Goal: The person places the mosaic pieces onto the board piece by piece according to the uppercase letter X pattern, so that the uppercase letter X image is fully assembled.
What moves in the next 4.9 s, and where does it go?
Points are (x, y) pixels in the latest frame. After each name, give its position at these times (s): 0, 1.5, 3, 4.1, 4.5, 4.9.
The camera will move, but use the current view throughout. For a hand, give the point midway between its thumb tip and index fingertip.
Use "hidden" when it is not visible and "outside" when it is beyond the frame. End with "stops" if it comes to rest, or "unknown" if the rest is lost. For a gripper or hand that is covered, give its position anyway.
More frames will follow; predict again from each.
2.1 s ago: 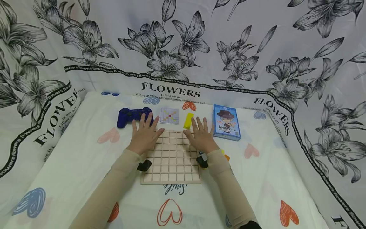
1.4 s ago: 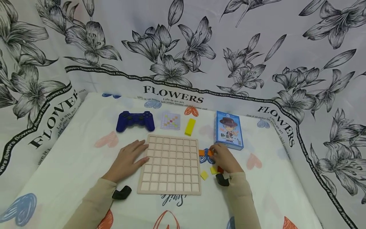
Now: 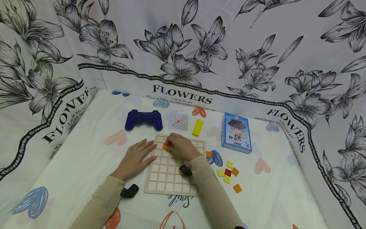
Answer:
yellow square tile: (230, 165) (231, 163) (194, 150) stops
right hand: (161, 148) (226, 166) (191, 152) (188, 151) (191, 151) (223, 165)

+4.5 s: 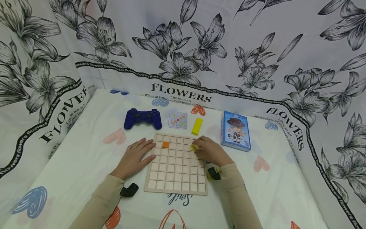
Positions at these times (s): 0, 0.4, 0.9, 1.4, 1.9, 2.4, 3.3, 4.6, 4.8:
orange square tile: (236, 170) (235, 170) (235, 170) (222, 154) (182, 151) (171, 153) stops
orange square tile: (237, 186) (237, 186) (237, 186) (237, 186) (237, 186) (237, 186) hidden (234, 179) (227, 169)
right hand: (190, 150) (222, 163) (230, 172) (218, 159) (179, 154) (167, 155) (184, 159) (229, 181) (222, 172)

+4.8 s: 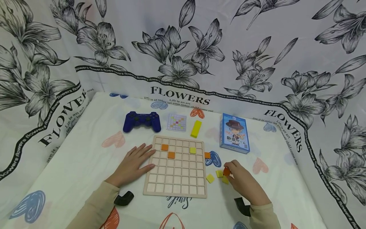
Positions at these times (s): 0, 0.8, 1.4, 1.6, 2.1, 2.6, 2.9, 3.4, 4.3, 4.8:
orange square tile: (226, 171) (187, 157) stops
red square tile: (226, 174) (226, 174) (226, 174) (226, 174) (226, 174) (226, 174) (226, 173) (226, 172) (227, 172) (218, 163)
right hand: (221, 174) (184, 161) (181, 161) (182, 160) (181, 160) (181, 159) (195, 159) (221, 174) (223, 175) (213, 168)

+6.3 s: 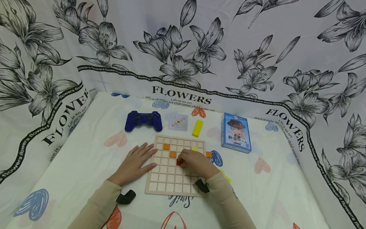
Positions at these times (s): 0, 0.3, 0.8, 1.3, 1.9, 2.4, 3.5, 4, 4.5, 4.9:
orange square tile: (209, 154) (209, 154) (209, 154) (209, 154) (209, 155) (208, 155) (172, 169) stops
right hand: (175, 165) (174, 165) (183, 158) (206, 158) (205, 157) (205, 158) (168, 172) (167, 173) (174, 170) (211, 176)

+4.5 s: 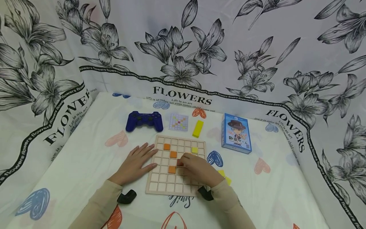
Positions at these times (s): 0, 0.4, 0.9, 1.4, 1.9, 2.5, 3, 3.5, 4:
yellow square tile: (228, 181) (228, 181) (227, 181) (227, 181) (211, 171) (188, 171) stops
right hand: (174, 170) (211, 176) (223, 185) (223, 185) (208, 177) (185, 176) (183, 175) stops

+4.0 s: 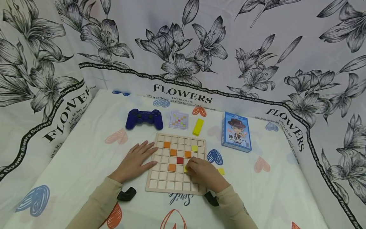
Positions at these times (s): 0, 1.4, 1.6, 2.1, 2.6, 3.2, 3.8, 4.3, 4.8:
yellow square tile: (221, 171) (220, 170) (219, 169) (196, 163) (169, 173) (163, 175) stops
right hand: (182, 172) (217, 173) (216, 172) (192, 167) (165, 177) (158, 178) (157, 178) (196, 171) (209, 179)

